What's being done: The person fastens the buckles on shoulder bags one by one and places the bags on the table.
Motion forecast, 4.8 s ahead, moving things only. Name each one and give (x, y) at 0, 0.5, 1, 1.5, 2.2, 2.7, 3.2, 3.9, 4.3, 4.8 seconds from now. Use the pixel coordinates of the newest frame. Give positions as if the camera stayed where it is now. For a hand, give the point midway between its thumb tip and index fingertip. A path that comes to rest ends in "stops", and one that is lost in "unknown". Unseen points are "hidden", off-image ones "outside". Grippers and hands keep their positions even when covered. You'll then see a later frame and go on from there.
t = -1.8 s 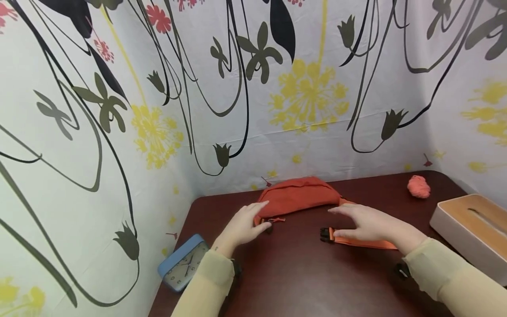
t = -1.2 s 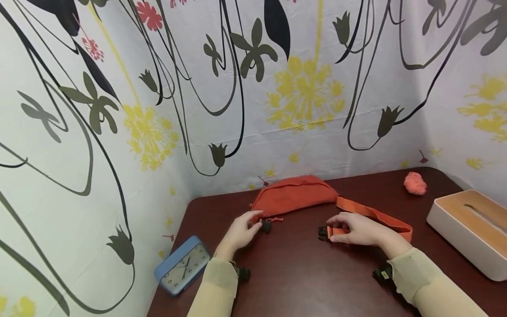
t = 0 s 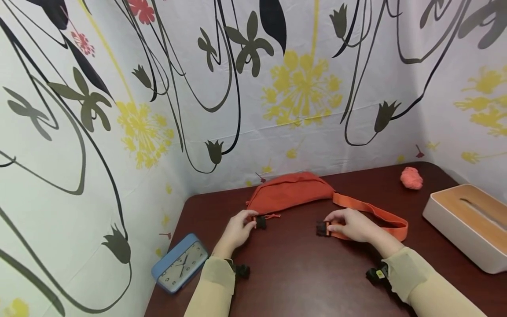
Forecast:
right hand: (330, 226) (324, 222) (308, 220) (298, 218) (288, 218) (282, 219) (279, 218) stops

